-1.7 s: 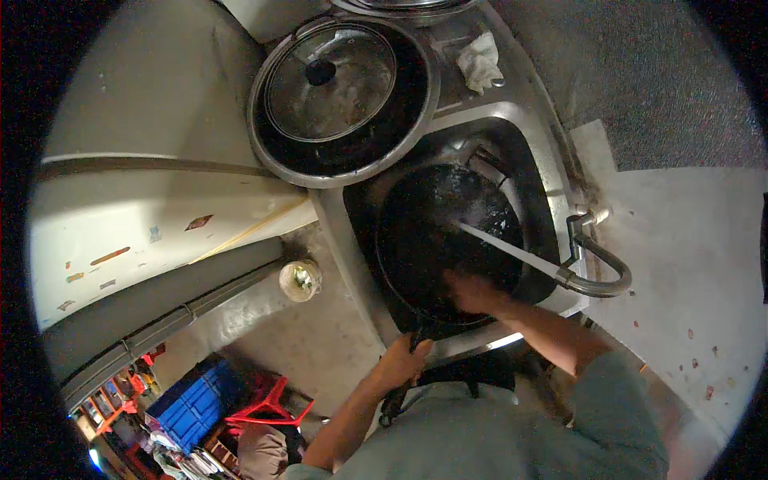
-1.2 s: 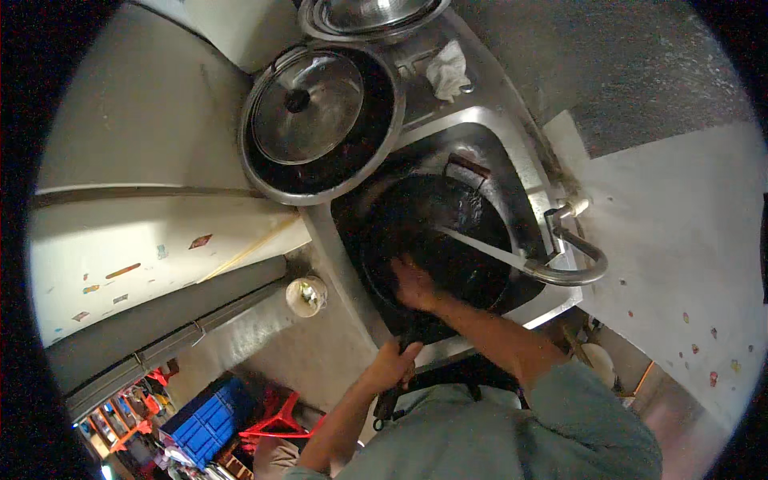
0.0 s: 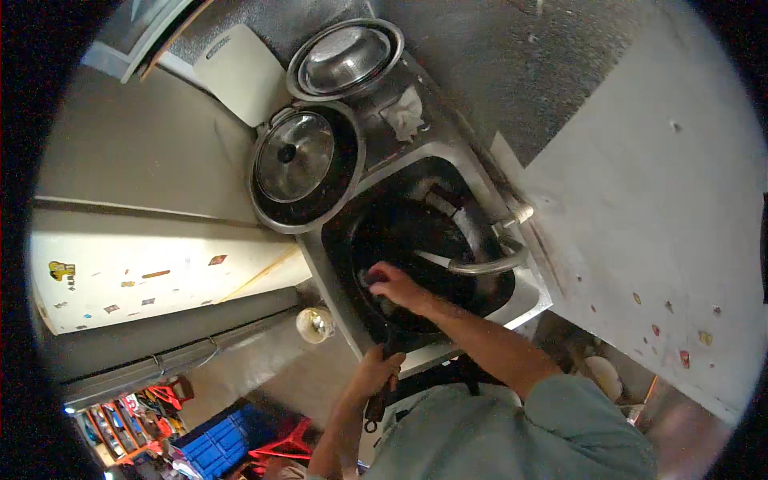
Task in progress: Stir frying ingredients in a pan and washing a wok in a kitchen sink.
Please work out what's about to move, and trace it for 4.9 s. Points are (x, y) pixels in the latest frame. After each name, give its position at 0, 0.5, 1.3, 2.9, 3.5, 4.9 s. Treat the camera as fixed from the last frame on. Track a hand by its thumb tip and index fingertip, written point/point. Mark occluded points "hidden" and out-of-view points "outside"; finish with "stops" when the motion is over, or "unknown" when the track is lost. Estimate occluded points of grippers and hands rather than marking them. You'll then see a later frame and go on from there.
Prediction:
black wok with long handle: (410, 264) (408, 275) (423, 260) stops
dark gray scouring pad: (367, 278) (429, 277) (453, 249) (405, 202) (497, 251) (434, 251)
left hand: (402, 354)/(395, 361) (396, 349)/(397, 362) (414, 351)/(406, 343) unknown
right hand: (374, 286)/(369, 273) (430, 284)/(427, 271) (451, 259)/(446, 250) (398, 207)/(407, 198) (472, 269)/(471, 259) (433, 265)/(427, 253)

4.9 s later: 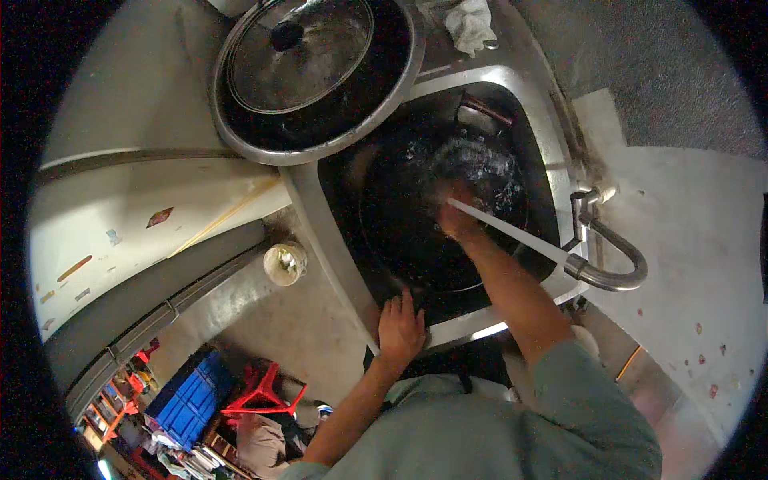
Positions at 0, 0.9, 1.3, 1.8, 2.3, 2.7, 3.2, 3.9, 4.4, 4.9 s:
dark gray scouring pad: (446, 197) (449, 217) (461, 210) (470, 222) (487, 192) (479, 193) (431, 222) (436, 225) (430, 226) (444, 230)
right hand: (443, 214)/(437, 199) (448, 221)/(447, 206) (462, 216)/(458, 198) (472, 216)/(470, 209) (482, 212)/(482, 203) (469, 212)/(469, 197) (430, 228)/(423, 209) (441, 234)/(434, 221) (432, 227)/(430, 214) (445, 235)/(442, 219)

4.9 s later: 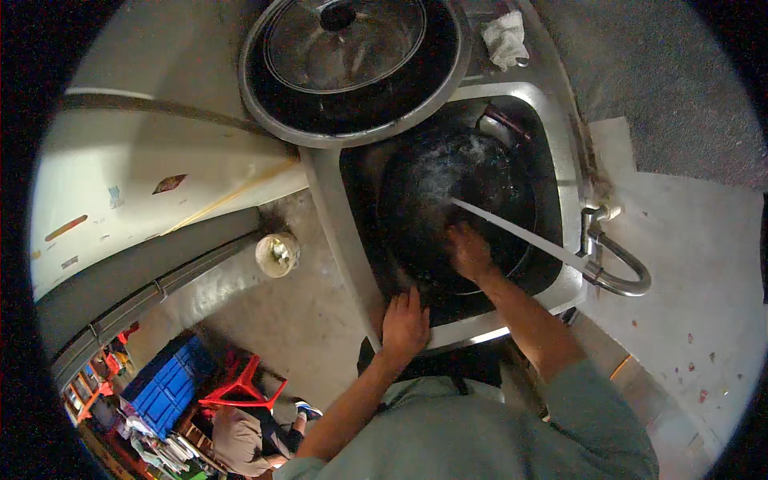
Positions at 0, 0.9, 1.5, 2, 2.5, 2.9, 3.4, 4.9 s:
dark gray scouring pad: (457, 232) (483, 185) (463, 178) (498, 232) (451, 166) (471, 237) (452, 183) (483, 193)
right hand: (458, 236)/(457, 220) (474, 193)/(476, 179) (455, 189)/(456, 177) (494, 230)/(496, 219) (442, 177)/(444, 159) (469, 244)/(466, 220) (438, 193)/(441, 185) (494, 201)/(498, 188)

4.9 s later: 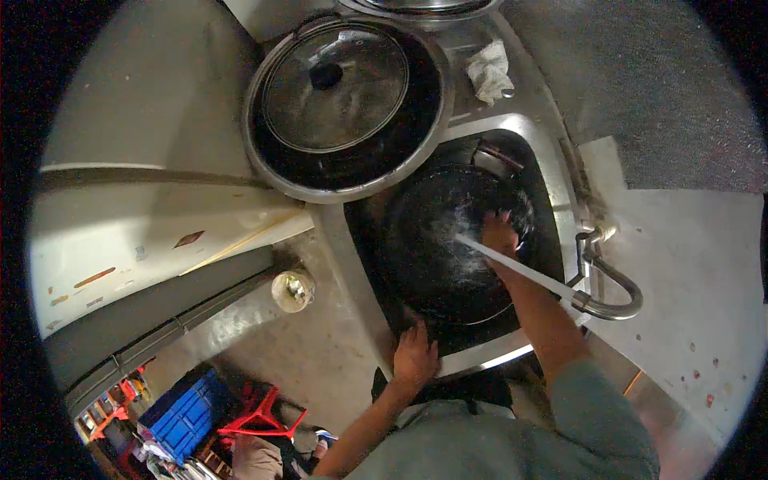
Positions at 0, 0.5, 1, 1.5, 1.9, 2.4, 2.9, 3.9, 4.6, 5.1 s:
black wok with long handle: (455, 244) (498, 247) (557, 299) (549, 339) (541, 330) (575, 321) (575, 317) (482, 266) (505, 258) (501, 259)
dark gray scouring pad: (496, 221) (452, 256) (483, 284) (442, 307) (435, 304) (422, 298) (497, 202) (471, 227) (483, 240) (484, 210)
left hand: (442, 341)/(429, 316) (445, 336)/(437, 318) (457, 343)/(450, 345) (445, 373)/(433, 371) (416, 402)/(397, 385) (441, 387)/(420, 370) (473, 354)/(467, 353) (455, 353)/(446, 354) (462, 352)/(455, 350) (462, 353)/(453, 348)
right hand: (507, 228)/(510, 215) (447, 262)/(444, 237) (488, 288)/(490, 276) (444, 313)/(443, 297) (382, 313)/(375, 295) (412, 305)/(404, 286) (490, 218)/(489, 208) (464, 243)/(462, 229) (467, 249)/(464, 231) (467, 223)/(469, 210)

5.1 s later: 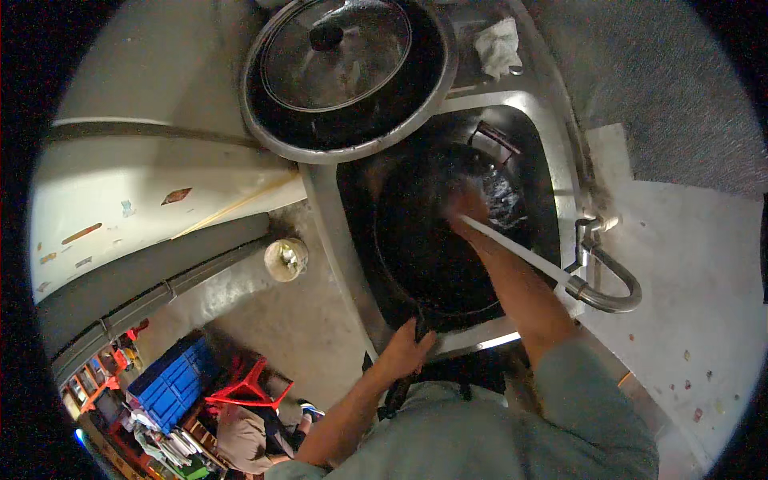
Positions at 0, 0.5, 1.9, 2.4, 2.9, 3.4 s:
black wok with long handle: (452, 229) (448, 230) (457, 229) (456, 228) (446, 232) (436, 231)
dark gray scouring pad: (460, 192) (473, 226) (488, 232) (452, 222) (431, 245) (440, 253)
right hand: (442, 205)/(444, 193) (475, 244)/(473, 227) (471, 230)/(469, 225) (445, 235)/(442, 223) (432, 246)/(426, 230) (433, 257)/(430, 243)

